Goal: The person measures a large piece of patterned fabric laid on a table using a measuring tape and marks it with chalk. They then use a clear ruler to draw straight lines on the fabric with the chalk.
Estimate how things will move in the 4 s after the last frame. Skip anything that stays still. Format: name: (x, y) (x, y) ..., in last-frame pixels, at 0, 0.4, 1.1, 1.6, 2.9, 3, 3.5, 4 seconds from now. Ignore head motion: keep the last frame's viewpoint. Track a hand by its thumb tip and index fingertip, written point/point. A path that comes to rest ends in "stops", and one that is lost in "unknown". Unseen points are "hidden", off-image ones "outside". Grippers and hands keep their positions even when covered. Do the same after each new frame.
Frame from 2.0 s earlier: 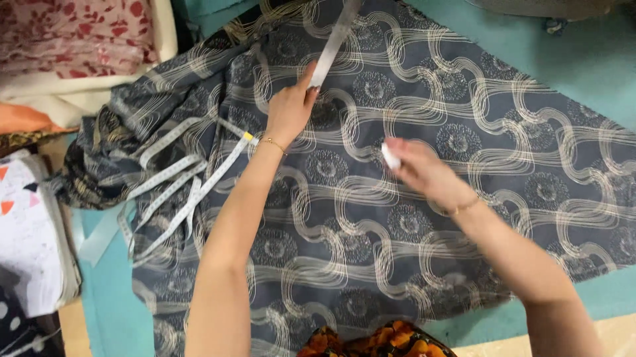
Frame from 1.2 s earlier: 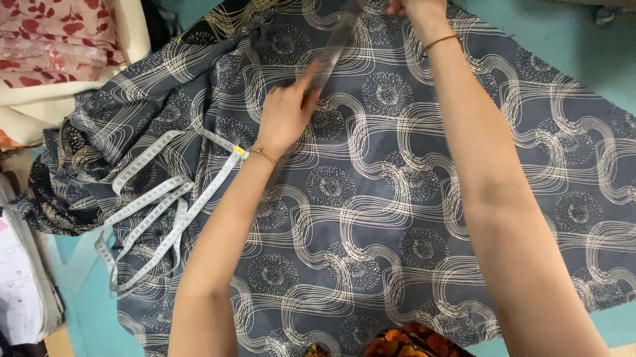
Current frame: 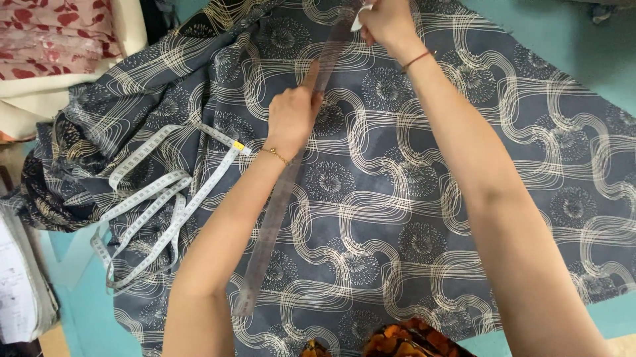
long clear ruler: (297, 154) (294, 147) (291, 159) (294, 166) (243, 251) (243, 269) (250, 284) (271, 252)
white tailor's chalk: (360, 19) (348, 55) (369, 26) (346, 12) (408, 251) (406, 266) (383, 285) (359, 227)
left hand: (319, 93)/(311, 58) (315, 93)/(307, 59) (306, 119)/(298, 84) (306, 118)/(296, 86) (251, 238)/(228, 217) (248, 257)/(222, 236) (253, 278)/(228, 257) (272, 218)/(255, 196)
right hand: (362, 13)/(364, 11) (350, 54)/(347, 40) (372, 26)/(380, 2) (345, 9)/outside (418, 252)/(412, 254) (418, 260)/(411, 260) (387, 286)/(380, 279) (363, 236)/(359, 222)

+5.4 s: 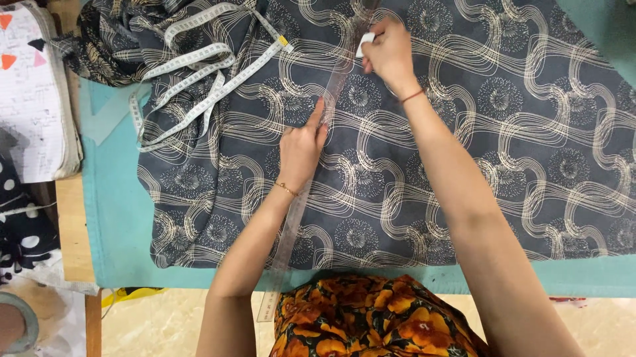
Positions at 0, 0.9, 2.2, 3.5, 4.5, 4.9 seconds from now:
long clear ruler: (315, 154) (281, 182) (306, 200) (295, 189) (296, 192) (297, 194)
white tailor's chalk: (366, 45) (428, 205) (344, 251) (348, 140) (334, 94) (331, 99)
left hand: (327, 125)/(322, 99) (290, 162)/(279, 134) (311, 184)/(301, 160) (300, 170)/(295, 147) stops
right hand: (367, 41)/(372, 33) (430, 210)/(430, 213) (344, 242)/(340, 247) (354, 142)/(352, 138) (334, 90)/(338, 82) (333, 96)/(336, 89)

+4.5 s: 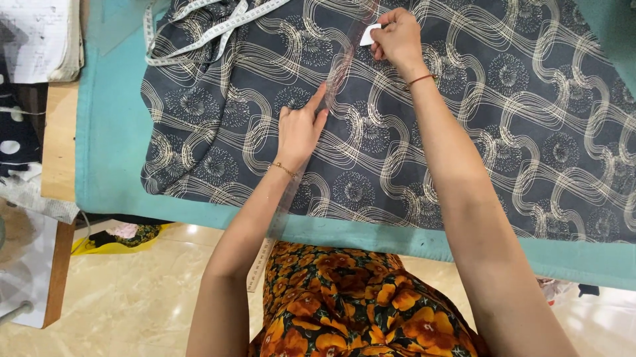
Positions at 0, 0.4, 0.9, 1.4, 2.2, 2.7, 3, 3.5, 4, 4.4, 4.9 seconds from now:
long clear ruler: (314, 132) (314, 135) (312, 139) (289, 147) (269, 162) (290, 167) (289, 155) (287, 152) (294, 155) stops
white tailor's chalk: (371, 35) (366, 40) (334, 114) (369, 174) (361, 189) (349, 168) (339, 104) (340, 101) (331, 85) (327, 89) (308, 152)
left hand: (325, 111)/(323, 82) (325, 112)/(323, 84) (325, 114)/(321, 86) (302, 121)/(294, 93) (275, 146)/(262, 118) (298, 151)/(292, 125) (295, 142)/(289, 117) (291, 139)/(285, 113) (301, 140)/(295, 114) stops
right hand: (373, 30)/(379, 22) (369, 36)/(375, 30) (338, 110)/(338, 107) (375, 175)/(373, 175) (365, 191)/(361, 180) (352, 173)/(351, 170) (341, 107)/(341, 104) (341, 101)/(344, 89) (332, 85)/(336, 72) (328, 89)/(332, 80) (310, 150)/(311, 144)

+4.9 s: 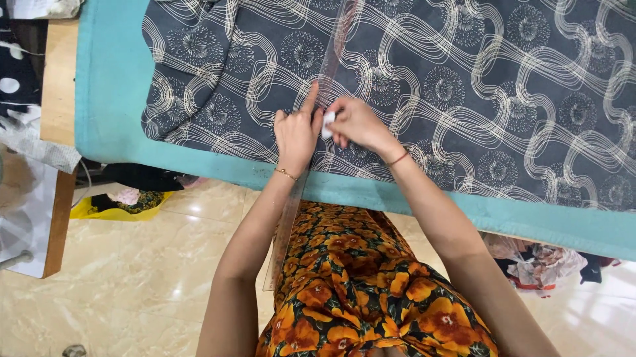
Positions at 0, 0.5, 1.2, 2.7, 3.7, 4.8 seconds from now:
long clear ruler: (312, 129) (299, 132) (303, 132) (291, 157) (300, 153) (397, 145)
white tailor's chalk: (328, 123) (350, 104) (329, 86) (308, 128) (364, 206) (454, 150)
left hand: (320, 109)/(315, 82) (307, 115)/(300, 88) (309, 117)/(302, 91) (295, 142)/(287, 118) (310, 152)/(312, 127) (286, 150)/(283, 131)
right hand: (330, 121)/(331, 114) (351, 106)/(350, 96) (328, 86)/(332, 78) (307, 128)/(311, 119) (368, 212)/(367, 212) (455, 152)/(456, 154)

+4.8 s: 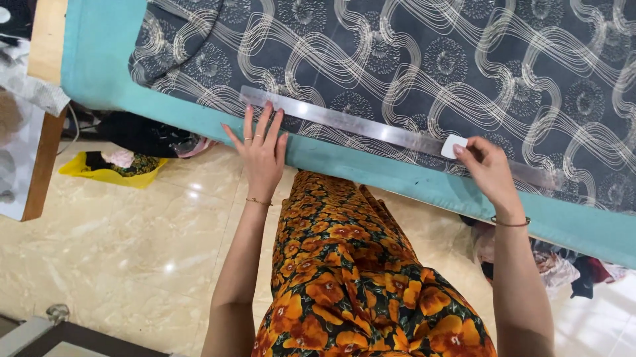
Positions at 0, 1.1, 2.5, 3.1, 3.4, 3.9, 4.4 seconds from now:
long clear ruler: (397, 137) (290, 147) (283, 139) (287, 138) (287, 135) (330, 177) (359, 136)
white tailor's chalk: (454, 147) (354, 115) (299, 135) (303, 122) (300, 151) (401, 182) (445, 161)
left hand: (284, 133)/(283, 113) (285, 152)/(283, 152) (285, 146)/(276, 122) (288, 147)/(280, 124) (286, 146)/(277, 123) (340, 176)/(345, 153) (354, 145)/(354, 124)
right hand: (456, 149)/(457, 151) (352, 123)/(356, 119) (296, 136)/(302, 129) (300, 124)/(307, 117) (298, 151)/(301, 143) (403, 184)/(409, 177) (444, 167)/(448, 166)

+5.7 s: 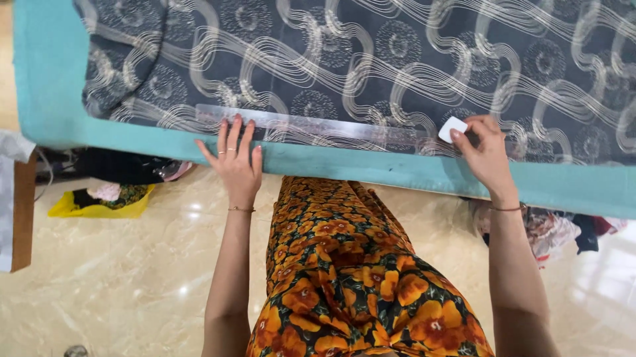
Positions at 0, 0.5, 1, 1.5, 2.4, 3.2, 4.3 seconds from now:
long clear ruler: (353, 132) (363, 129) (370, 125) (359, 126) (368, 127) (384, 129) (353, 124)
white tailor's chalk: (452, 130) (533, 129) (546, 127) (535, 133) (547, 139) (541, 137) (499, 133)
left hand: (259, 144)/(254, 124) (256, 142)/(253, 122) (256, 141)/(251, 120) (214, 128)/(191, 111) (220, 126)/(206, 113) (227, 123)/(205, 112) (225, 125)/(202, 111)
right hand: (452, 135)/(459, 134) (533, 132)/(529, 139) (550, 130)/(539, 132) (535, 136)/(530, 145) (548, 144)/(540, 143) (545, 140)/(535, 141) (500, 136)/(500, 140)

